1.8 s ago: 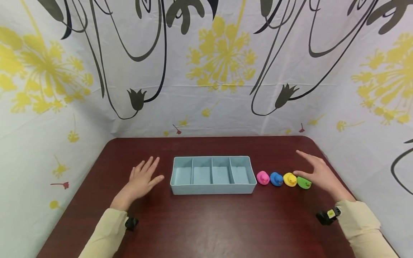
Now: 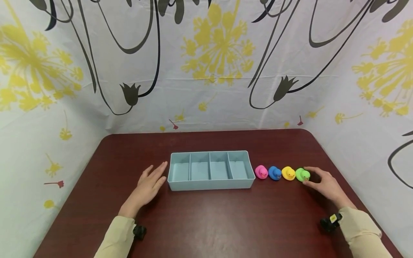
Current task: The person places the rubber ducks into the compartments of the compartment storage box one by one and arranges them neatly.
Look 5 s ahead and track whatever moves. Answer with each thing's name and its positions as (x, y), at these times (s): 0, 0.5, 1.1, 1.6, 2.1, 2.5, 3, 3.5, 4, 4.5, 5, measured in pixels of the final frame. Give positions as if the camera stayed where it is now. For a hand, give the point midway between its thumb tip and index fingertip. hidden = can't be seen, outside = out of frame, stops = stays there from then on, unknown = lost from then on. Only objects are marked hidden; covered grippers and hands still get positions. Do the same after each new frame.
green rubber duck: (303, 175) (303, 175) (303, 175) (302, 176) (302, 172) (300, 168) (290, 165) (284, 164) (278, 162) (270, 163) (260, 161)
right hand: (307, 175) (307, 175) (308, 175) (306, 176) (308, 172) (305, 168) (296, 166) (290, 163) (284, 162) (275, 163) (265, 161)

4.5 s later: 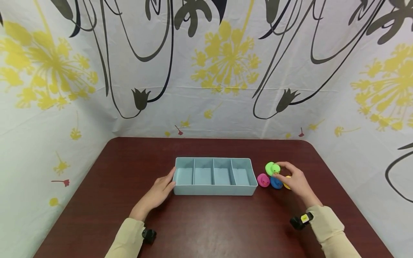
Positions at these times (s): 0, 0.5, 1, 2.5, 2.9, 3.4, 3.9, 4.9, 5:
green rubber duck: (272, 169) (263, 166) (257, 164) (240, 164) (235, 164) (230, 163) (224, 164) (207, 165) (205, 164)
right hand: (278, 170) (268, 167) (261, 166) (245, 165) (240, 166) (235, 165) (228, 165) (211, 166) (210, 166)

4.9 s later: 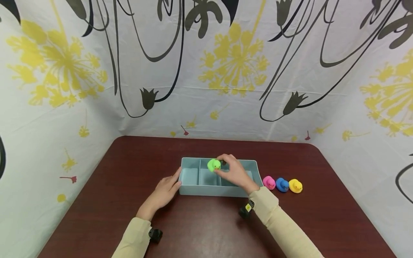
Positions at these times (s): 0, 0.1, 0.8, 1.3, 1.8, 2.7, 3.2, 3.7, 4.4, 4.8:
green rubber duck: (214, 166) (212, 165) (200, 167) (192, 168) (190, 172) (188, 175) stops
right hand: (218, 167) (217, 167) (202, 167) (196, 169) (194, 173) (193, 176) (192, 174) (196, 168) (207, 164) (213, 163)

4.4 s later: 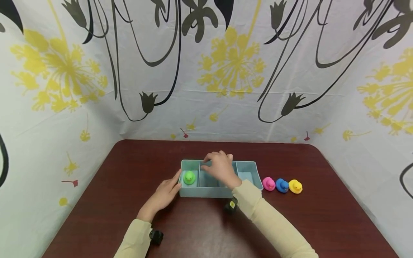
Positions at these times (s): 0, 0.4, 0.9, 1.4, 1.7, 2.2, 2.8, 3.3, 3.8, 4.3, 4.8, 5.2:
right hand: (206, 166) (212, 165) (220, 165) (229, 166) (234, 166) (240, 168) (247, 171) (254, 173) (263, 175) (274, 176) (284, 178) (292, 181)

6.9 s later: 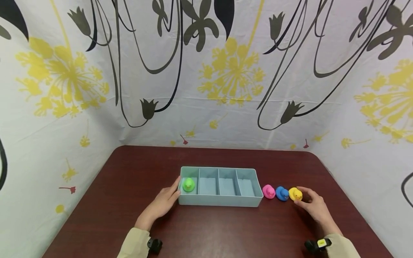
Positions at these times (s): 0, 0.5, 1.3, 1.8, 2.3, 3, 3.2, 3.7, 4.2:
yellow rubber duck: (296, 194) (295, 194) (295, 194) (295, 192) (296, 190) (295, 187) (293, 187) (291, 185) (287, 185)
right hand: (299, 194) (298, 194) (299, 193) (300, 193) (301, 191) (299, 187) (298, 187) (295, 186) (292, 185)

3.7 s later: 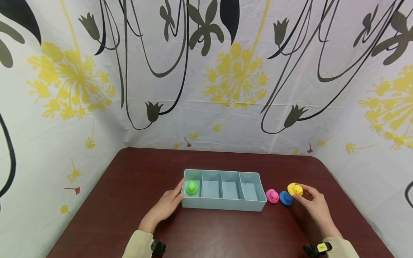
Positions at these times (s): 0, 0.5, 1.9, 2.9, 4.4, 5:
yellow rubber duck: (295, 189) (291, 189) (279, 187) (269, 185) (251, 183) (247, 182)
right hand: (299, 190) (296, 189) (284, 186) (273, 184) (255, 183) (250, 183)

